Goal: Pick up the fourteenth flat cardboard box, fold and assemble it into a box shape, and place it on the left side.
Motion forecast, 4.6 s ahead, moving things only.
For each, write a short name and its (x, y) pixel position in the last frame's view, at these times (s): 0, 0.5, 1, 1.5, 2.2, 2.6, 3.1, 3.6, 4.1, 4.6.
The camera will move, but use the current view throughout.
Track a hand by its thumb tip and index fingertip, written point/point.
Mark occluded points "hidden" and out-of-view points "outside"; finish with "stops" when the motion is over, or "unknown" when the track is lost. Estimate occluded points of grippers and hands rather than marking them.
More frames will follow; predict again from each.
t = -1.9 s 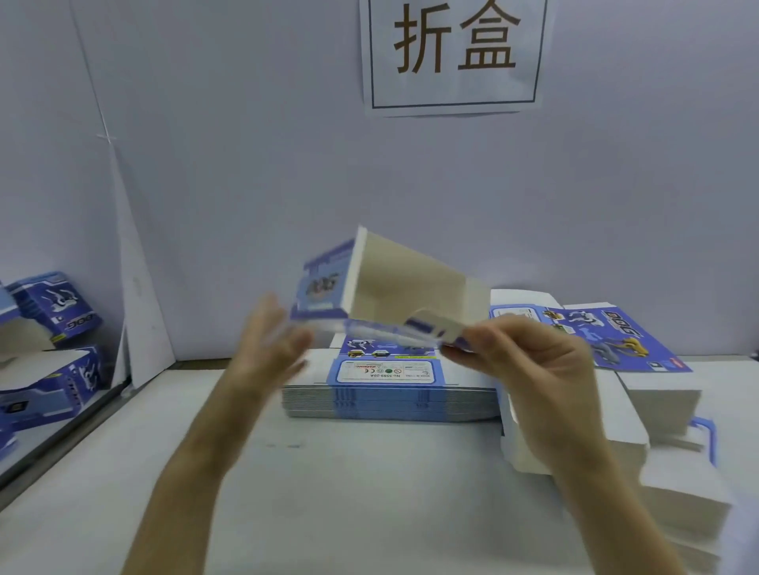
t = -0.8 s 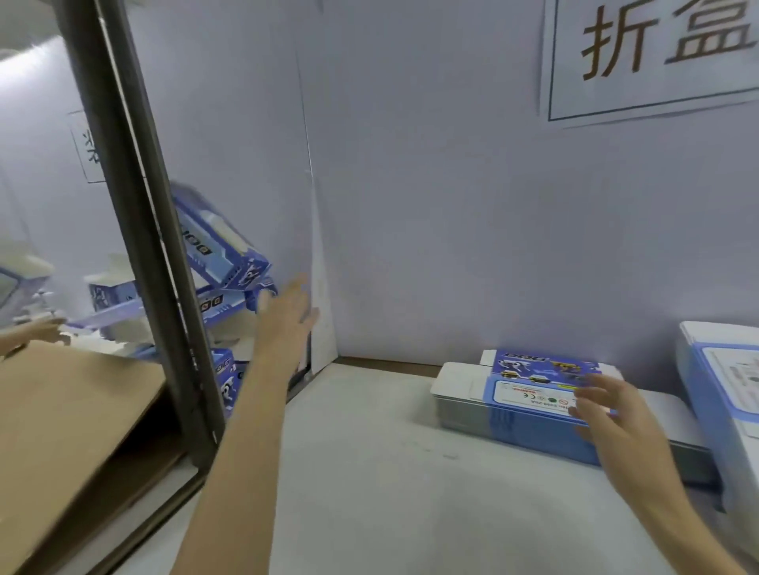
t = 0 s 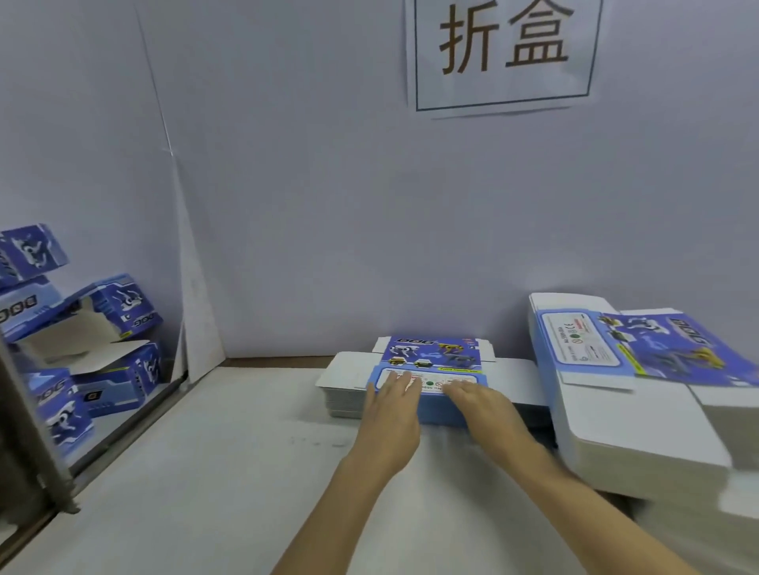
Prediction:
blue robot-dog cardboard box: (429, 365) (420, 365) (421, 327) (457, 336) (484, 371) (481, 365) (464, 338) (472, 388) (492, 374) (501, 376)
left hand: (406, 401)/(410, 363) (364, 386)/(384, 369) (360, 322)/(351, 292) (415, 333)/(392, 279) (421, 370)/(394, 335) (409, 357)/(396, 330) (504, 363)/(444, 295) (408, 368)/(423, 343) (490, 414)/(434, 322) (452, 321)/(491, 329)
right hand: (456, 405)/(439, 371) (452, 393)/(435, 366) (509, 324)/(515, 300) (469, 348)/(473, 327) (528, 342)/(518, 347) (534, 348)/(509, 343) (465, 363)/(472, 311) (546, 349)/(539, 283) (515, 395)/(504, 326) (577, 316)/(552, 291)

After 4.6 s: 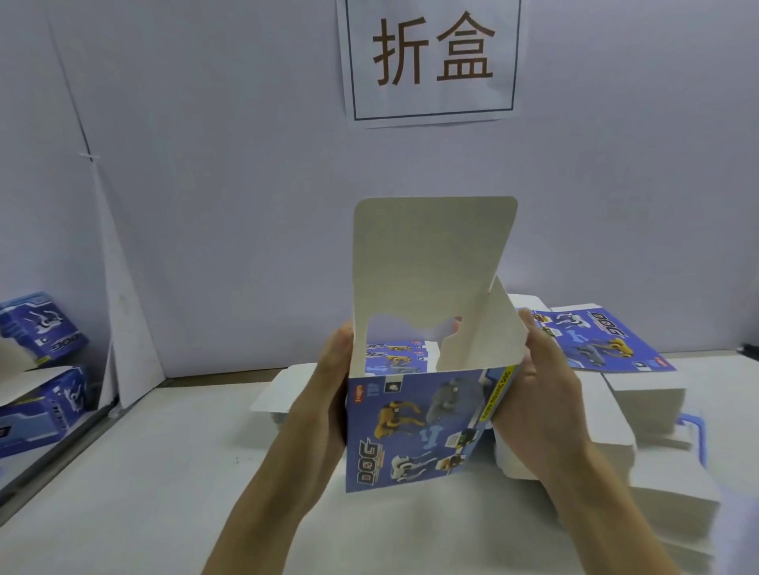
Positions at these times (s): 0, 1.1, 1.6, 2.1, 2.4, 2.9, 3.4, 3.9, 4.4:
blue robot-dog cardboard box: (427, 379) (417, 393) (397, 386) (416, 388) (419, 387) (402, 385) (401, 379) (381, 379) (369, 379)
left hand: (368, 329)/(413, 334) (355, 336)/(362, 327) (480, 456)/(336, 270) (471, 469)/(438, 328) (470, 470)/(437, 342) (457, 456)/(438, 366) (456, 449)/(433, 364) (435, 427)/(411, 354) (444, 427)/(416, 349)
right hand: (493, 317)/(472, 294) (444, 375)/(437, 316) (466, 331)/(461, 342) (529, 301)/(554, 248) (532, 304)/(542, 260) (531, 316)/(499, 296) (492, 336)/(472, 300) (448, 380)/(436, 295) (426, 353)/(410, 312)

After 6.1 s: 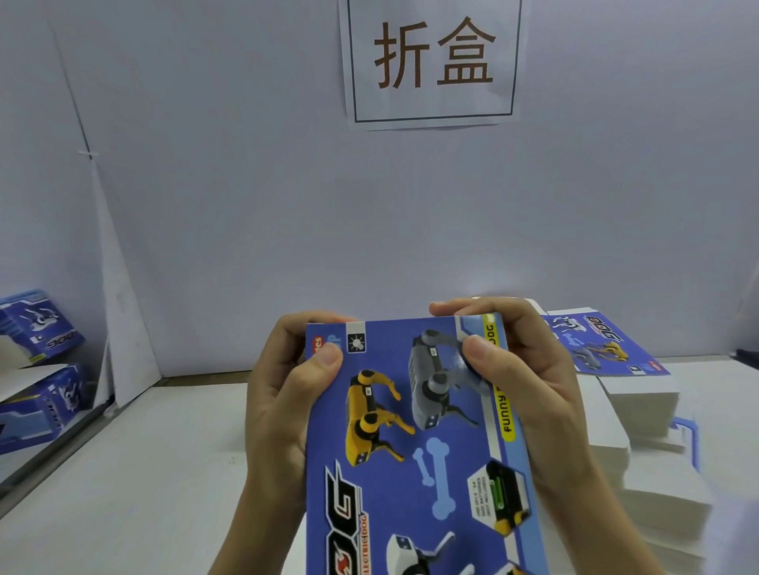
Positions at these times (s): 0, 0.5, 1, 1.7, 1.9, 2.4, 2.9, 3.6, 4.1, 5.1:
blue robot-dog cardboard box: (417, 445) (402, 431) (386, 348) (388, 338) (374, 321) (364, 321) (420, 317) (428, 348) (434, 338) (354, 315)
left hand: (334, 357)/(340, 337) (310, 325)/(303, 316) (290, 333)/(342, 334) (304, 332)/(327, 328) (349, 327)/(334, 299) (326, 348)/(330, 323) (335, 362)/(345, 322) (334, 345)/(354, 351) (354, 340)/(360, 337) (332, 336)/(332, 327)
right hand: (464, 342)/(457, 317) (482, 328)/(456, 290) (433, 337)/(429, 333) (450, 335)/(426, 316) (434, 339)/(424, 302) (442, 348)/(438, 294) (476, 331)/(459, 325) (509, 322)/(491, 342) (511, 315)/(486, 319) (485, 333)/(471, 321)

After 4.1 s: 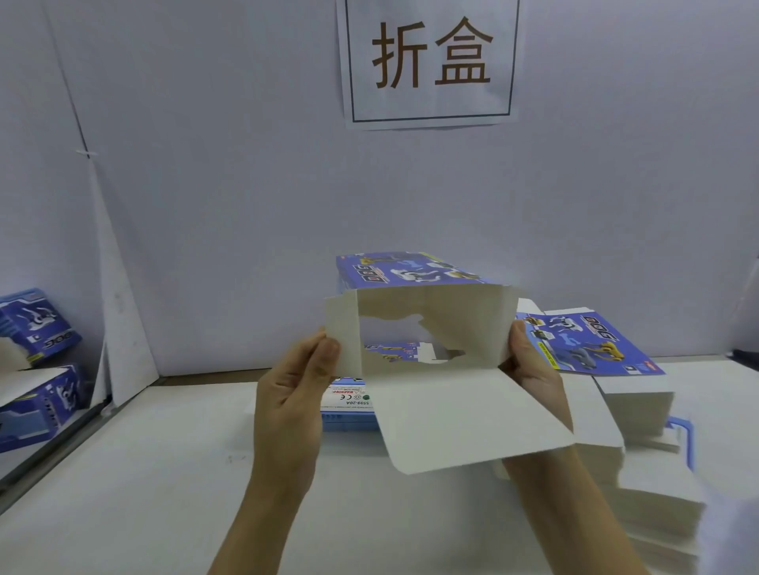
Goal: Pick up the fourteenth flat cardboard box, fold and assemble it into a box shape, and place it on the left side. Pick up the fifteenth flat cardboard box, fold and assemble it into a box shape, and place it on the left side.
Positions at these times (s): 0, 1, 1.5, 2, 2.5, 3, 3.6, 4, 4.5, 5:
blue robot-dog cardboard box: (427, 338) (348, 315) (352, 308) (369, 328) (353, 322) (251, 304) outside stops
blue robot-dog cardboard box: (347, 392) (347, 392) (347, 392) (347, 392) (347, 392) (347, 392) (347, 392) (361, 374) (316, 295) (338, 322)
left hand: (349, 340)/(355, 337) (327, 336)/(328, 326) (356, 345)/(316, 325) (359, 351)/(359, 341) (366, 334)/(357, 322) (278, 342)/(255, 329) (251, 362)/(251, 350) (357, 404)/(373, 374) (262, 316)/(268, 322) (292, 332)/(273, 294)
right hand: (506, 315)/(481, 319) (481, 333)/(467, 321) (507, 330)/(482, 322) (505, 317)/(463, 300) (476, 326)/(458, 320) (482, 344)/(464, 347) (449, 367)/(428, 378) (420, 389)/(406, 397) (414, 376)/(411, 349) (459, 337)/(473, 290)

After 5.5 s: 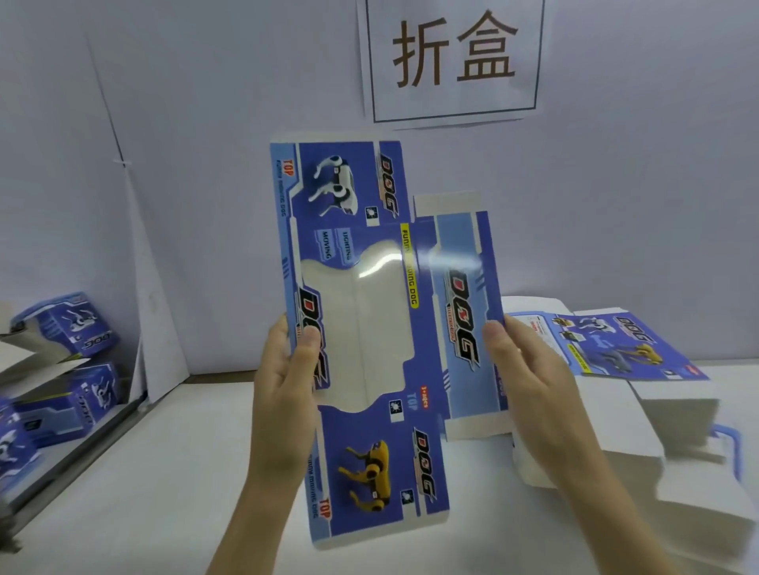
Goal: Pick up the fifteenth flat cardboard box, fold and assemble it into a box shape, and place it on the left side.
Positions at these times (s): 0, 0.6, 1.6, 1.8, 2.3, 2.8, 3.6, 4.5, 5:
blue robot-dog cardboard box: (374, 332) (432, 331) (460, 364) (459, 364) (407, 320) (430, 373) (461, 341) (436, 367) (464, 356)
left hand: (312, 333)/(318, 309) (345, 338)/(338, 302) (369, 370)/(356, 332) (368, 370)/(357, 331) (479, 392)/(401, 289) (344, 358)/(349, 333) (413, 412)/(387, 355) (380, 397)/(393, 342) (391, 341)/(346, 286)
right hand: (493, 326)/(474, 311) (473, 339)/(481, 298) (481, 356)/(464, 344) (471, 360)/(461, 346) (392, 409)/(404, 313) (484, 357)/(475, 341) (548, 308)/(487, 295) (467, 388)/(442, 333) (484, 350)/(481, 335)

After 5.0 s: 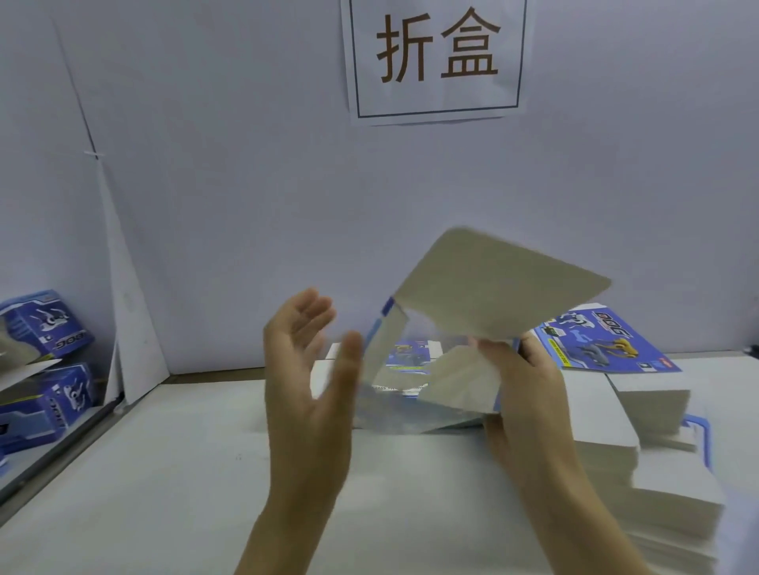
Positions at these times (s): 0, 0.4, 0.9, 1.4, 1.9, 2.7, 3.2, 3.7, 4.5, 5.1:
blue robot-dog cardboard box: (445, 350) (409, 344) (410, 361) (407, 382) (402, 389) (389, 381) (420, 449) (408, 448) (395, 451) (389, 442)
left hand: (373, 337)/(328, 281) (467, 430)/(341, 262) (442, 463)/(405, 302) (449, 466)/(431, 330) (458, 466)/(439, 336) (452, 428)/(402, 300) (367, 368)/(362, 342) (343, 358)/(353, 331) (337, 356)/(351, 330) (450, 393)/(442, 323)
right hand: (467, 345)/(464, 330) (478, 324)/(460, 334) (537, 301)/(539, 262) (513, 301)/(497, 296) (486, 333)/(448, 313) (427, 379)/(411, 308) (458, 333)/(438, 312) (464, 330)/(442, 300) (455, 340)/(452, 318) (449, 333)/(443, 304)

